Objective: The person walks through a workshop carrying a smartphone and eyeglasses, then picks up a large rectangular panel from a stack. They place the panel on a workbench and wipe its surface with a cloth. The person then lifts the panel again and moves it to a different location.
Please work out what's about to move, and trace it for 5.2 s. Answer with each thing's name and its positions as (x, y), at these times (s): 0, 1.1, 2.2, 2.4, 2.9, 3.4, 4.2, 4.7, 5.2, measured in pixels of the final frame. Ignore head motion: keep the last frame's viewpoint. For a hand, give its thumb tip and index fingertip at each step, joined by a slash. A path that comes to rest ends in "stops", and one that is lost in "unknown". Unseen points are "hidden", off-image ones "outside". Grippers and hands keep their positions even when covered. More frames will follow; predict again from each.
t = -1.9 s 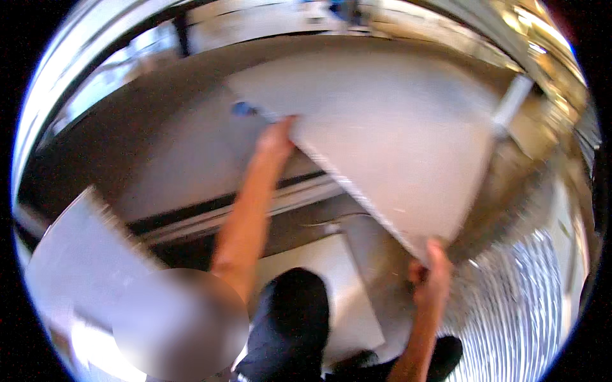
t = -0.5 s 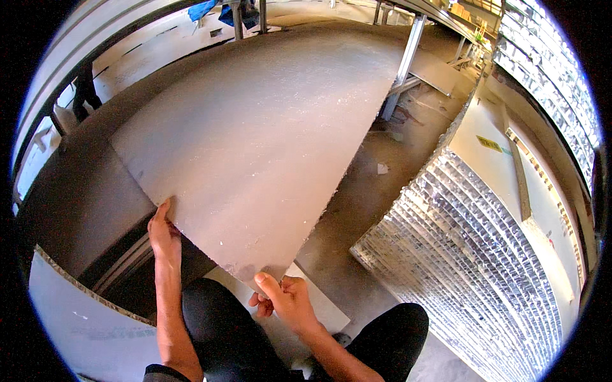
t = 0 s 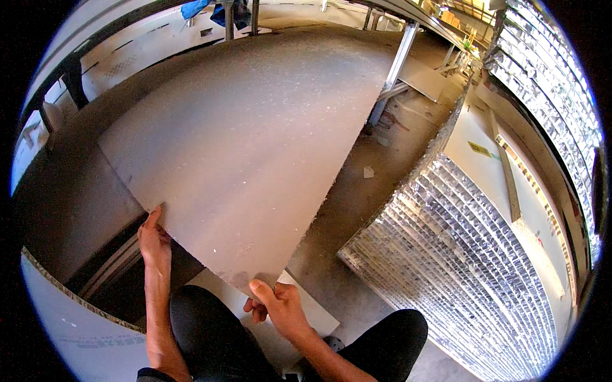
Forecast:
large dusty grey honeycomb panel: (251, 148) (216, 156) (246, 145) (241, 151) (235, 158) (239, 161) (214, 191) (205, 202) (149, 143)
left hand: (157, 206)/(161, 211) (162, 206)/(166, 210) (155, 213)/(158, 217) (145, 220)/(149, 222) (131, 230)/(137, 227) (136, 232)/(140, 227) (139, 227)/(144, 227) (134, 221)/(138, 220) (75, 141)/(83, 144)
right hand: (253, 283)/(252, 304) (263, 277)/(261, 297) (252, 289)/(250, 309) (237, 298)/(235, 317) (224, 321)/(226, 333) (223, 319)/(226, 330) (233, 316)/(234, 333) (236, 335)/(232, 328) (186, 330)/(181, 345)

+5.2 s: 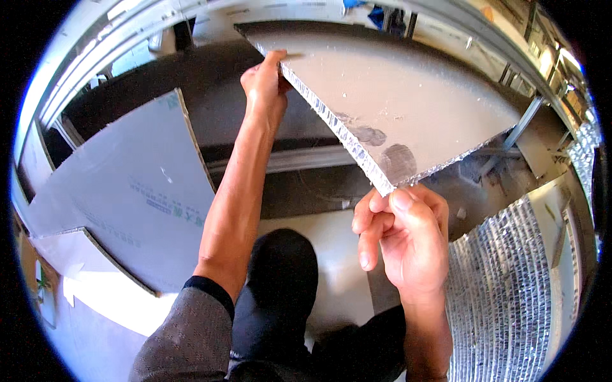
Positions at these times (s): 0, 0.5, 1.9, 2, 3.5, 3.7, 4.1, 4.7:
large dusty grey honeycomb panel: (392, 95) (405, 94) (393, 129) (388, 130) (376, 145) (375, 151) (386, 146) (393, 146)
left hand: (283, 55)/(287, 62) (281, 52)/(286, 58) (279, 113)/(283, 113) (278, 119)/(280, 121) (285, 152)/(285, 152) (275, 155)/(281, 153) (279, 153)/(283, 153) (289, 145)/(296, 147)
right hand: (398, 196)/(373, 210) (397, 182)/(369, 212) (355, 227)/(342, 253) (348, 232)/(337, 256) (326, 275)/(335, 282) (346, 270)/(355, 272) (366, 255)/(370, 255) (362, 246)/(369, 263)

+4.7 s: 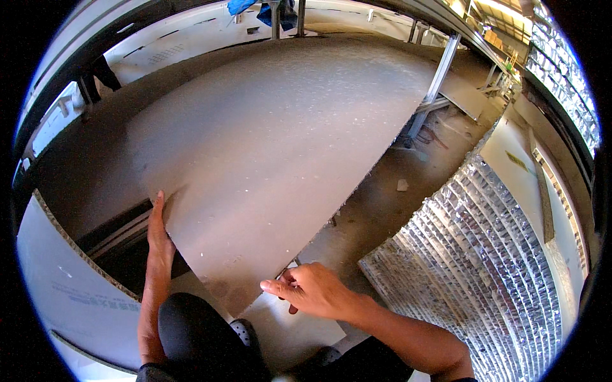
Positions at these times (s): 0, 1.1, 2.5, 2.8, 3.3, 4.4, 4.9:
large dusty grey honeycomb panel: (273, 151) (277, 177) (271, 187) (265, 191) (246, 185) (242, 201) (234, 185)
left hand: (163, 193)/(177, 190) (180, 240)/(192, 238) (162, 240)/(164, 230) (159, 258)/(154, 238) (256, 323)/(256, 296) (244, 323)/(239, 292) (285, 368)/(274, 350)
right hand: (267, 287)/(291, 298) (317, 308)/(316, 311) (333, 315)/(335, 315) (336, 312)/(339, 314) (336, 313)/(344, 326) (302, 364)/(315, 361) (302, 381)/(314, 378)

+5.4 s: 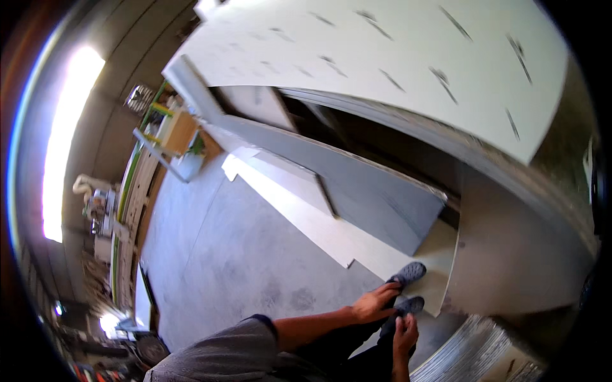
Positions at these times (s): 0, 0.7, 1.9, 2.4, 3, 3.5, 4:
left hand: (393, 311)/(398, 292) (238, 304)/(234, 295) (212, 302)/(211, 307) (180, 252)/(180, 256) (162, 218)/(161, 222) (177, 227)/(177, 232) (155, 219)/(156, 222)
right hand: (400, 319)/(409, 316) (379, 370)/(393, 362) (215, 168)/(217, 161) (179, 161)/(182, 156) (168, 145)/(171, 142) (144, 139)/(147, 135) (138, 133)/(143, 127)

